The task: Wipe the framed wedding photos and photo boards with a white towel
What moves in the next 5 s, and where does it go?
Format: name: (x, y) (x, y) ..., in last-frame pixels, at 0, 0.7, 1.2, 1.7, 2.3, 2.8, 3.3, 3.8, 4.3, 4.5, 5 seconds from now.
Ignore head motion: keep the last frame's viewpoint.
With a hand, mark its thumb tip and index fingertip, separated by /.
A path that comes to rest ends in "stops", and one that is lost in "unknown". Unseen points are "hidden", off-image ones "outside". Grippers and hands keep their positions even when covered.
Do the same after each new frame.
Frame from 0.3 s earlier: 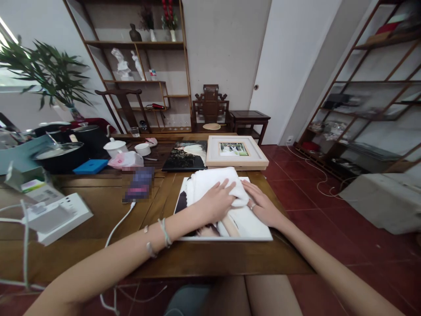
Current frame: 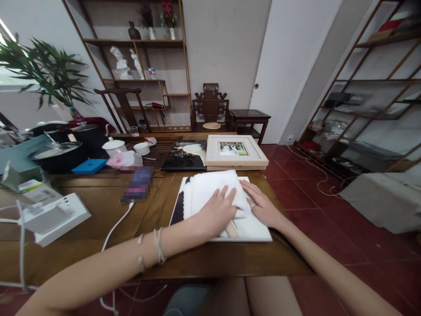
white towel: (214, 195) (223, 190) (210, 241) (185, 219) (181, 192) (186, 192) (196, 241) (185, 183) (190, 231) (185, 199) (195, 236)
left hand: (229, 215)/(232, 210) (238, 203)/(240, 200) (230, 264)/(230, 260) (199, 236)/(205, 233) (191, 207)/(200, 206) (191, 213)/(204, 213) (212, 263)/(214, 262) (192, 195)/(201, 194) (201, 259)/(207, 256) (198, 219)/(206, 213) (215, 269)/(213, 260)
right hand: (244, 198)/(236, 184) (254, 189)/(244, 178) (249, 193)/(239, 182) (238, 201)/(235, 186) unknown

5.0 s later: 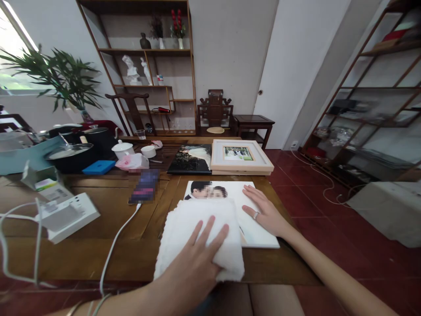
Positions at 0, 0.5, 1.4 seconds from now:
white towel: (201, 239) (204, 188) (209, 192)
left hand: (221, 274)/(219, 264) (221, 207)/(224, 200) (226, 211)/(227, 205)

